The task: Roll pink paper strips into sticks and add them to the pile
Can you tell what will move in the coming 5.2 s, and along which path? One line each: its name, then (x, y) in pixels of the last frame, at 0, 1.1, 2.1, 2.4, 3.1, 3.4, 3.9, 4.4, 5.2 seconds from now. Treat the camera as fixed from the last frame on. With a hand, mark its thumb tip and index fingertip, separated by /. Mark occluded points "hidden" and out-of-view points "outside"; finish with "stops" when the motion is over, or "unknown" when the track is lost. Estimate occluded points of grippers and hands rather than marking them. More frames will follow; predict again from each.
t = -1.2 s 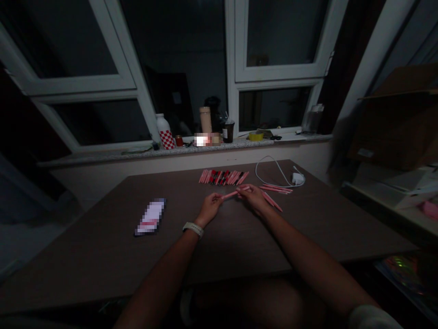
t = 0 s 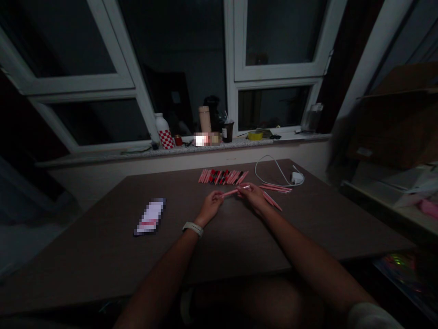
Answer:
right hand: (237, 187)/(241, 186) (237, 188)/(241, 184) (232, 193)/(233, 194) (233, 192)/(234, 193) (234, 195)/(235, 196) (234, 196)/(234, 197) (235, 200)/(236, 201) stops

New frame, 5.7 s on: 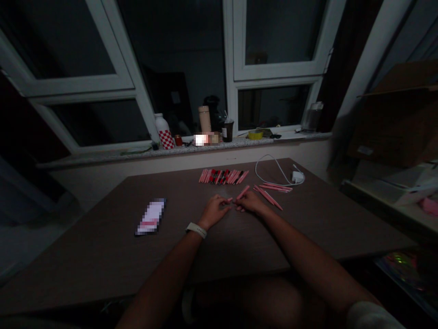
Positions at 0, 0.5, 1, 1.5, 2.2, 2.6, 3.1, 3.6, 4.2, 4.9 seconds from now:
long pink stick: (243, 192) (243, 192) (243, 192) (243, 192) (235, 194) (232, 187) stops
left hand: (230, 208)/(230, 204) (231, 207)/(230, 204) (230, 206)/(228, 205) (229, 206)/(227, 205) (229, 205)/(227, 205) (227, 203)/(227, 204) (223, 202)/(225, 200) (224, 202)/(225, 201) (221, 200)/(222, 199) (220, 200)/(222, 200)
right hand: (234, 202)/(235, 203) (233, 201)/(234, 203) (233, 201)/(235, 204) (234, 202)/(235, 204) (236, 202)/(236, 203) (236, 200)/(236, 202) (237, 199)/(236, 198) (237, 201)/(234, 200) (237, 199)/(235, 199) (233, 189)/(233, 186)

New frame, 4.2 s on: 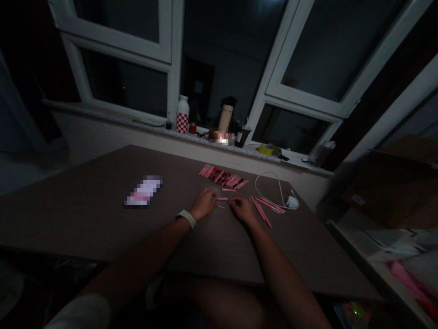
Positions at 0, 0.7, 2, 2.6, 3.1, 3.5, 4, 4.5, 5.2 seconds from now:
long pink stick: (229, 190) (228, 190) (239, 196) (238, 196) (237, 198) (238, 198) (239, 198) (240, 197) (234, 201)
right hand: (231, 203)/(229, 202) (231, 192)/(231, 189) (240, 194)/(240, 196) (235, 197)/(234, 198) (233, 203)/(233, 201) (233, 204)/(234, 204) (233, 203)/(235, 204) (235, 198)/(237, 199) (230, 207)/(229, 204)

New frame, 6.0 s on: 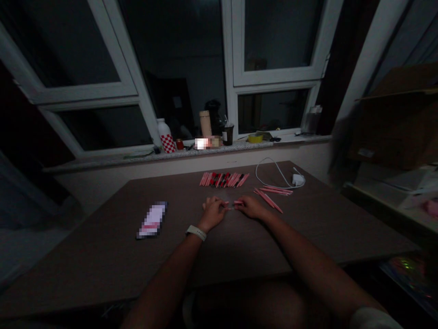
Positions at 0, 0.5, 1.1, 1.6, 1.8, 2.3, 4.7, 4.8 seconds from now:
long pink stick: (238, 202) (238, 200) (239, 197) (238, 198) (239, 197) (239, 196) (238, 196) (240, 192)
right hand: (235, 207)/(237, 209) (232, 203)/(237, 206) (234, 201)/(238, 204) (232, 202)/(236, 206) (234, 200)/(237, 203) (234, 200)/(237, 204) (234, 195)/(237, 202) (238, 190)/(237, 199)

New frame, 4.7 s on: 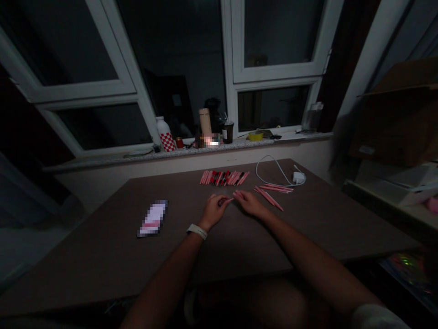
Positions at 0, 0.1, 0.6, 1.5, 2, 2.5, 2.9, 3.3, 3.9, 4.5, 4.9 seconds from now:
left hand: (230, 201)/(230, 200) (230, 201)/(230, 199) (230, 200)/(230, 199) (231, 201)/(229, 201) (229, 199)/(228, 200) (226, 201)/(221, 199) (226, 198)/(225, 198) (224, 197)/(226, 196) stops
right hand: (234, 193)/(237, 200) (238, 188)/(238, 197) (240, 185)/(240, 195) (234, 193)/(235, 199) (234, 200)/(235, 200) (237, 195)/(239, 192) (234, 199)/(235, 198) stops

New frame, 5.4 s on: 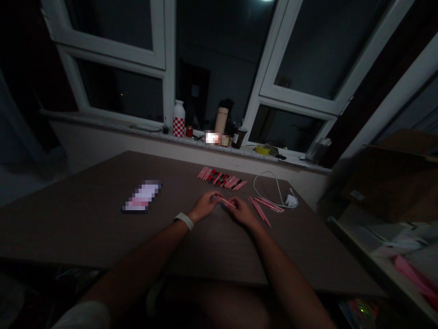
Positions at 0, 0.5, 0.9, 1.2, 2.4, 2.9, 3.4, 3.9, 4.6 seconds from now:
long pink stick: (227, 202) (225, 202) (225, 202) (225, 202) (233, 194) (237, 193) (238, 187) stops
right hand: (227, 204)/(227, 206) (227, 204)/(226, 208) (226, 203)/(227, 210) (226, 204)/(226, 207) (245, 189)/(239, 193) (230, 196)/(227, 202) unknown

